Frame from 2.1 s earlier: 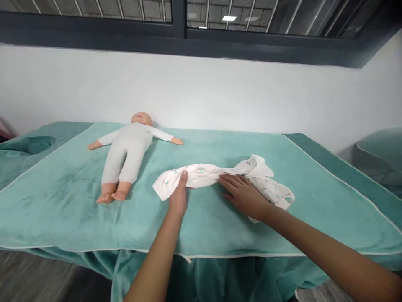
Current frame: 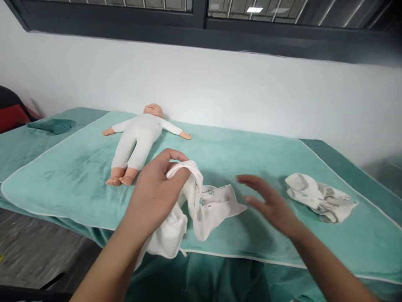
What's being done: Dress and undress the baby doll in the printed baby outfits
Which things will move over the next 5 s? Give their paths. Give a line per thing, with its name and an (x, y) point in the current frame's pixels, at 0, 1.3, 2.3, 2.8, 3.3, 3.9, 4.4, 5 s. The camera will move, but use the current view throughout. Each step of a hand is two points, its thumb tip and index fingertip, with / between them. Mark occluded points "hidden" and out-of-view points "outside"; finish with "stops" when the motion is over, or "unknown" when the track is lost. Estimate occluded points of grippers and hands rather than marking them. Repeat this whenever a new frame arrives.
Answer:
white printed baby shirt: (188, 206) (215, 201) (221, 188) (209, 184) (209, 169) (207, 168) (206, 169) (199, 169)
left hand: (181, 172)/(185, 167) (167, 174)/(172, 166) (182, 149)/(181, 145) (201, 162)/(200, 156) (202, 153)/(196, 145) (200, 152)/(195, 146) (196, 153)/(197, 148) (153, 149)/(158, 148)
right hand: (246, 195)/(243, 178) (260, 186)/(254, 180) (262, 151)/(258, 147) (213, 162)/(216, 155) (215, 154)/(217, 145) (214, 155)/(214, 146) (203, 156)/(208, 148) (205, 157)/(204, 152)

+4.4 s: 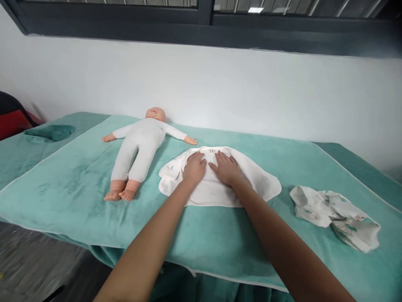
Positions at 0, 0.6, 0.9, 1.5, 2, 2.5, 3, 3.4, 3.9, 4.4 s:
white printed baby shirt: (215, 178) (202, 180) (205, 180) (208, 179) (215, 178) (218, 177) (217, 176) (219, 178) (218, 178) (215, 177)
left hand: (203, 161)/(204, 155) (157, 158)/(162, 157) (170, 169)/(173, 162) (172, 168)/(169, 161) (170, 169)/(170, 162) (174, 168)/(170, 156) (171, 168)/(173, 161) (175, 167)/(171, 161) (174, 167)/(171, 165) (169, 165)/(168, 161)
right hand: (211, 163)/(216, 154) (214, 165)/(212, 159) (211, 168)/(208, 161) (221, 162)/(221, 156) (268, 178)/(272, 181) (277, 156)/(278, 159) (277, 153)/(275, 148) (253, 160)/(248, 156) (191, 168)/(191, 163) (182, 201)/(180, 186)

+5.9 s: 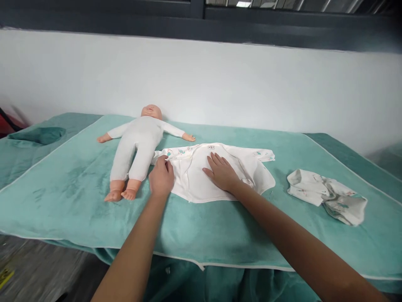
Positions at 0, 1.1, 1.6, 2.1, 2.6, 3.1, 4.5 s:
baby doll: (141, 138) (140, 146) (172, 148) (231, 174) (228, 175) (222, 168) (220, 172)
white printed baby shirt: (212, 173) (213, 180) (213, 180) (213, 180) (194, 180) (187, 174) (205, 166)
left hand: (168, 163)/(167, 158) (124, 146)/(129, 145) (160, 154)/(158, 143) (227, 182)/(215, 168) (194, 172)/(198, 169) (172, 153)/(173, 155) (202, 141)/(204, 144)
right hand: (205, 170)/(208, 158) (142, 119)/(153, 123) (168, 109)/(169, 115) (226, 134)/(226, 132) (186, 160)/(186, 156) (187, 152)/(189, 149) (228, 136)/(225, 146)

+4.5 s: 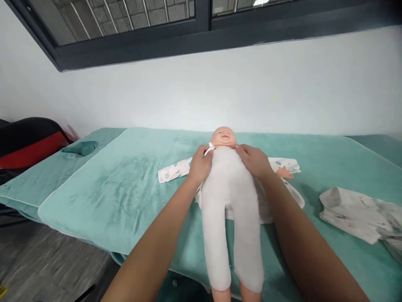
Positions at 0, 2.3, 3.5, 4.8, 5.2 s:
baby doll: (229, 186) (227, 189) hidden (222, 191) (222, 191)
white printed baby shirt: (210, 180) (258, 192) (273, 179) (224, 184) (223, 182)
left hand: (209, 152)/(211, 155) (261, 168)/(262, 164) unknown
right hand: (238, 146)/(237, 155) (273, 143)/(271, 146) (271, 148)/(260, 141) (225, 152)/(227, 157) (225, 147)/(223, 147)

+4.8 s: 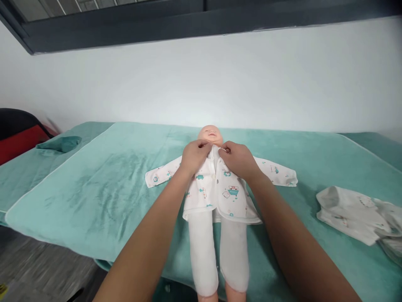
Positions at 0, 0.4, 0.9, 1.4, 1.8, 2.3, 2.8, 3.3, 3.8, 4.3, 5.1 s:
left hand: (211, 146)/(213, 150) (216, 142)/(217, 143) (214, 143)/(213, 140) (215, 149)/(213, 140) (207, 153)/(211, 147) (213, 169)/(213, 169) (218, 164)/(217, 168) (218, 164)/(216, 165) (221, 163)/(218, 168) (216, 167)/(212, 161) (210, 194)/(219, 191)
right hand: (220, 151)/(222, 156) (220, 144)/(218, 145) (217, 148)/(215, 145) (219, 150)/(217, 146) (218, 151)/(222, 154) (218, 178)/(228, 177) (226, 166)/(224, 169) (225, 167)/(222, 170) (219, 170)/(220, 169) (222, 171)/(221, 168) (218, 193)/(232, 199)

